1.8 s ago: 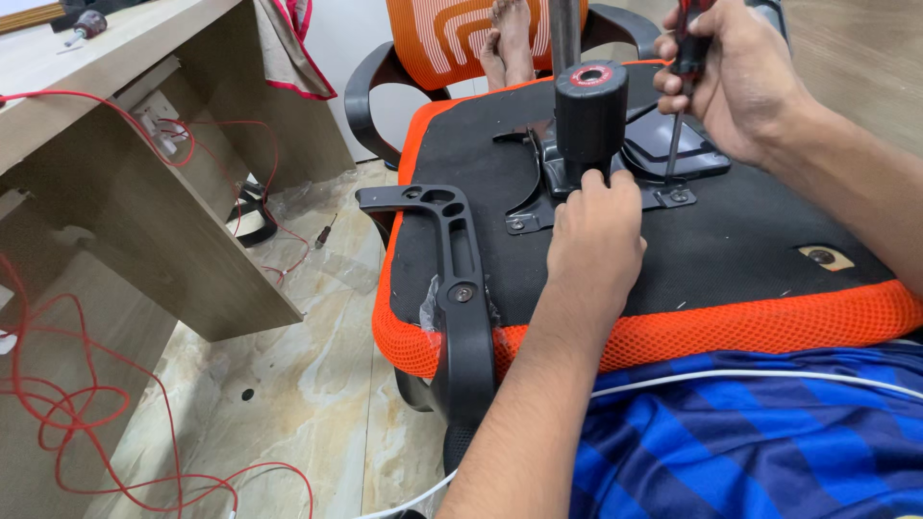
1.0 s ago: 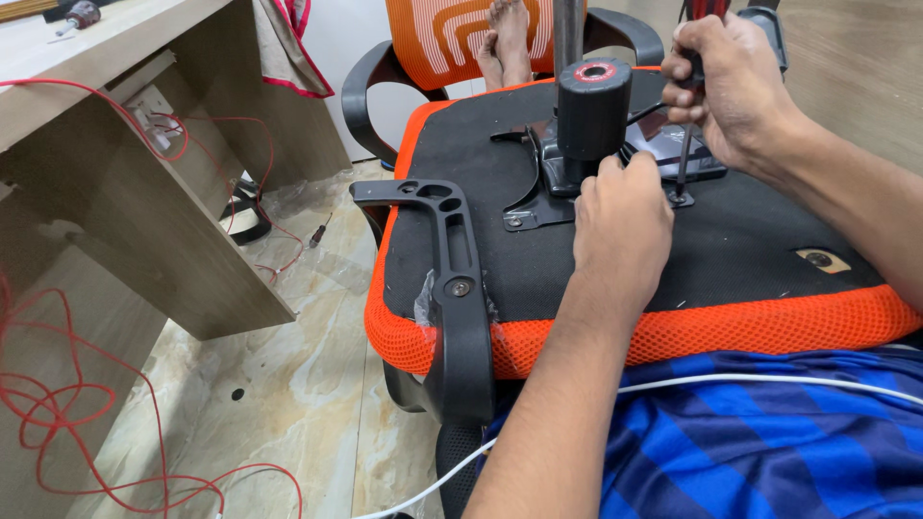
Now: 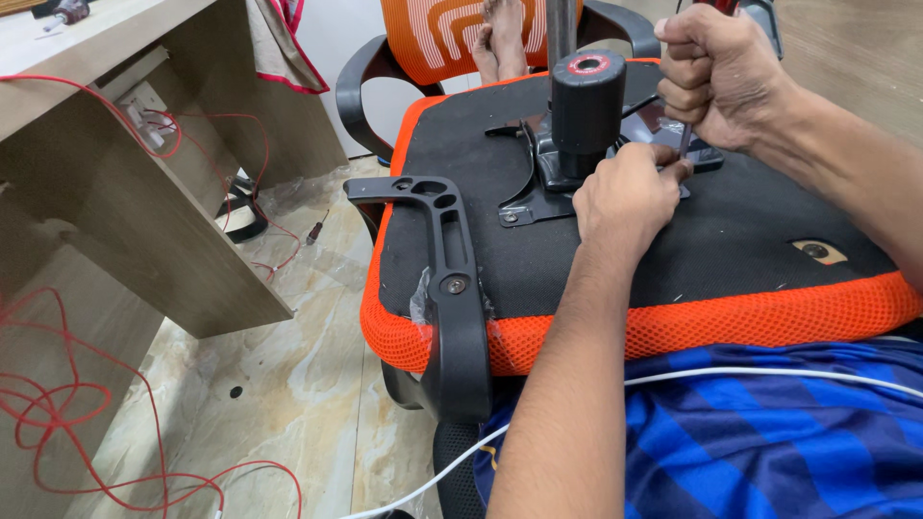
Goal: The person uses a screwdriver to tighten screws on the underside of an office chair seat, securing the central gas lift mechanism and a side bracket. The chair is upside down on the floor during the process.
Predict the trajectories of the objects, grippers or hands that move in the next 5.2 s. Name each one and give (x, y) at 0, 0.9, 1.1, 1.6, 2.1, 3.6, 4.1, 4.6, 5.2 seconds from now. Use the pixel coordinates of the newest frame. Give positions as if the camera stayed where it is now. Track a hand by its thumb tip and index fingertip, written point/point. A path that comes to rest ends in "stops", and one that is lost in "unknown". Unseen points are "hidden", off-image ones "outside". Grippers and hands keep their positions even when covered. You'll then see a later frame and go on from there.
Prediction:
right hand: (661, 28)/(723, 57) (667, 4)/(672, 38) (667, 0)/(671, 28) outside/(708, 30) outside/(701, 32) (686, 18)/(690, 6) outside/(682, 13) outside/(678, 5) outside/(699, 7)

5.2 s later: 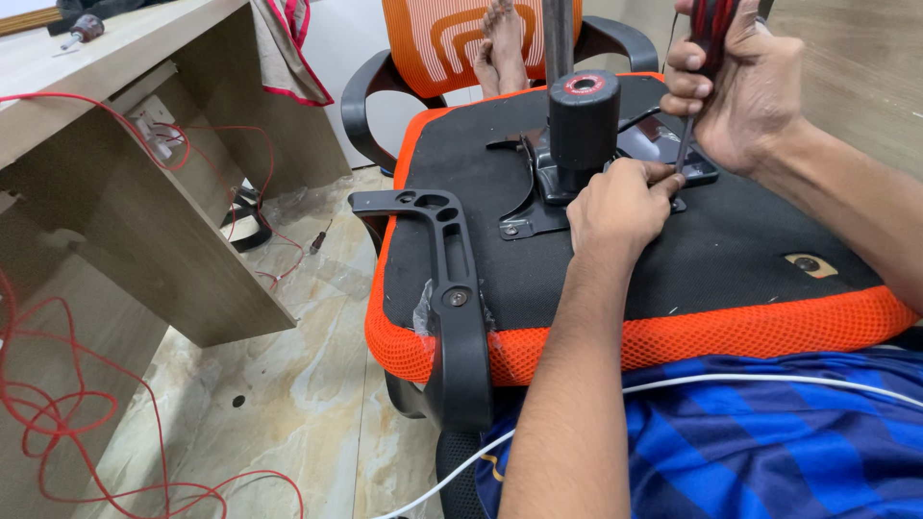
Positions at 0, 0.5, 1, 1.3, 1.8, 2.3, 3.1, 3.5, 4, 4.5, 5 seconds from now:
red and black screwdriver: (699, 84) (681, 85) (670, 88) (689, 88) (682, 87) (672, 85) stops
left hand: (679, 180)/(674, 176) (679, 183)/(670, 176) (680, 184)/(661, 190) (680, 180)/(671, 174) (684, 181)/(660, 182) (681, 179)/(662, 175) (675, 178)/(665, 169) (678, 183)/(663, 181) stops
right hand: outside/(689, 27) (707, 16)/(666, 24) (682, 35)/(660, 45) (719, 27)/(685, 52) (709, 30)/(691, 39) (677, 46)/(667, 45) (693, 32)/(665, 46) (675, 47)/(662, 31) (681, 54)/(663, 38) (693, 41)/(666, 47) (690, 48)/(670, 42)

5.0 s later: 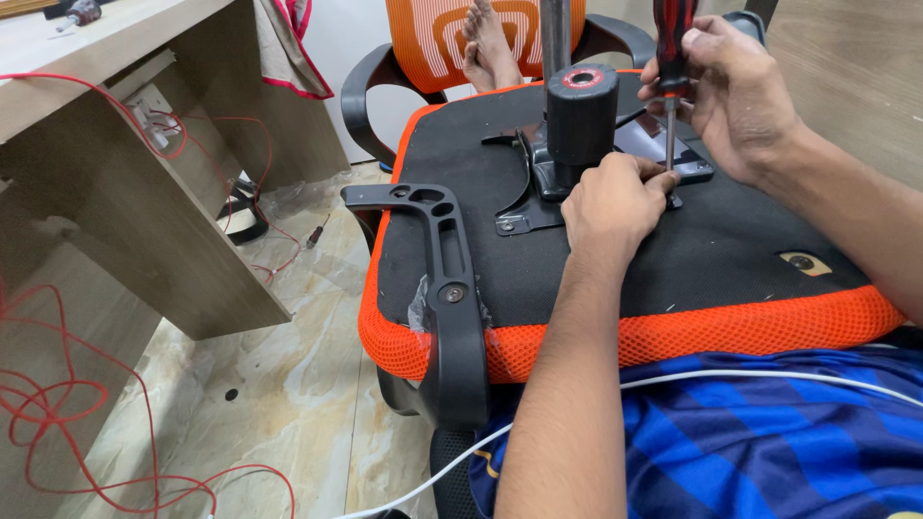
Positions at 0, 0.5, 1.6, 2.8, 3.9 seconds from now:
right hand: (692, 44)/(673, 38) (698, 42)/(684, 39) (690, 35)/(679, 29) (665, 65)/(656, 39) (690, 41)/(683, 18)

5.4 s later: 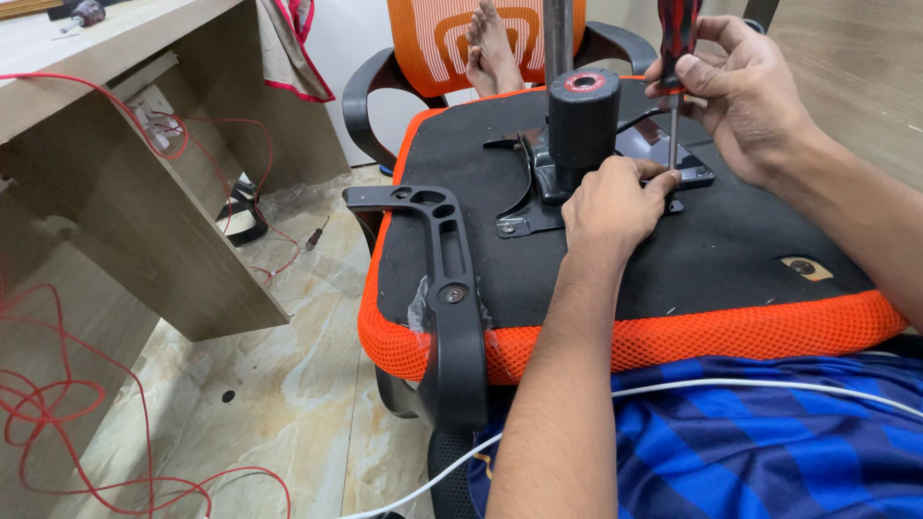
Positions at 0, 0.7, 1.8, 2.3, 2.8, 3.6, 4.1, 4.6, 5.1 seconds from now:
red and black screwdriver: (674, 84) (690, 81) (684, 79) (714, 60) (719, 64) (724, 57) (743, 55) stops
left hand: (678, 175)/(668, 173) (679, 181)/(664, 182) (687, 189)/(661, 191) (697, 181)/(660, 191) (686, 198)/(659, 191) (694, 184)/(658, 189) (682, 200)/(662, 190) (686, 176)/(666, 188) (689, 190)/(662, 180)
right hand: (683, 59)/(680, 25) (681, 60)/(676, 44) (702, 41)/(676, 42) (739, 17)/(717, 29) (741, 15)/(720, 32) (744, 14)/(725, 38) (764, 36)/(760, 37) (766, 37)/(761, 40) (773, 37)/(762, 47)

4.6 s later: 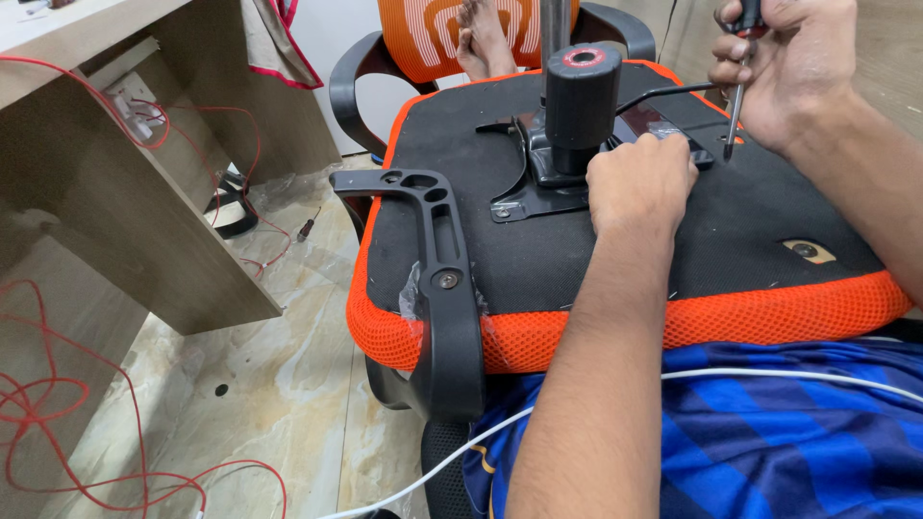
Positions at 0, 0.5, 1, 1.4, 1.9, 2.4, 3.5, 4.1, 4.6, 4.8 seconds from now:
red and black screwdriver: (748, 33) (751, 34) (747, 40) (740, 40) (737, 43) (733, 44) (738, 45) (732, 37) stops
left hand: (687, 159)/(665, 172) (690, 174)/(662, 165) (703, 173)/(654, 168) (691, 171)/(657, 165) (693, 175)/(664, 156) (702, 171)/(661, 175) (706, 175)/(654, 166) (698, 184)/(646, 166) (688, 179)/(660, 163) (694, 175)/(656, 168)
right hand: (773, 11)/(768, 15) (779, 11)/(768, 22) (775, 15)/(763, 24) (767, 17)/(756, 31) (762, 20)/(751, 23) (757, 24)/(748, 31) (768, 19)/(757, 36) (745, 6)/(750, 12) (750, 7)/(753, 4) (747, 0)/(746, 3)

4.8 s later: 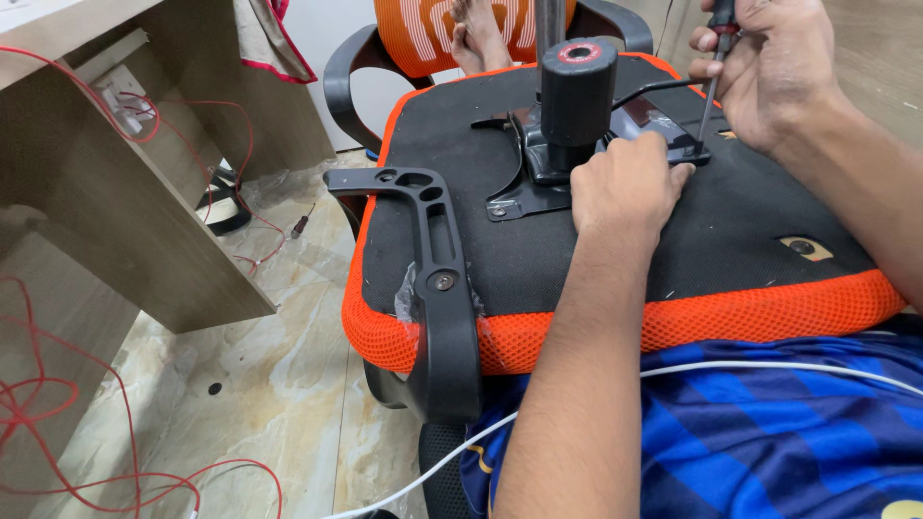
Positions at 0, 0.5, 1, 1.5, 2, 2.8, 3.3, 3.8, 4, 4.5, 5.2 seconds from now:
red and black screwdriver: (723, 32) (722, 33) (719, 35) (721, 31) (721, 33) (676, 55) (672, 69) (672, 66) (685, 72) (687, 74) (657, 67)
left hand: (687, 169)/(649, 163) (676, 173)/(645, 149) (683, 185)/(639, 153) (682, 160)/(656, 163) (677, 197)/(692, 192) (708, 122)/(687, 132) (668, 129)/(655, 89) (654, 133)/(665, 76) (653, 135)/(668, 62) (656, 133)/(671, 51) (649, 107)/(662, 87)
right hand: outside outside outside (737, 7)/outside (737, 8)/outside (698, 17)/(675, 16) (666, 87)/(645, 94) (661, 115)/(634, 114) (662, 113)/(646, 112) (681, 99)/(668, 99) (678, 178)/(664, 148)

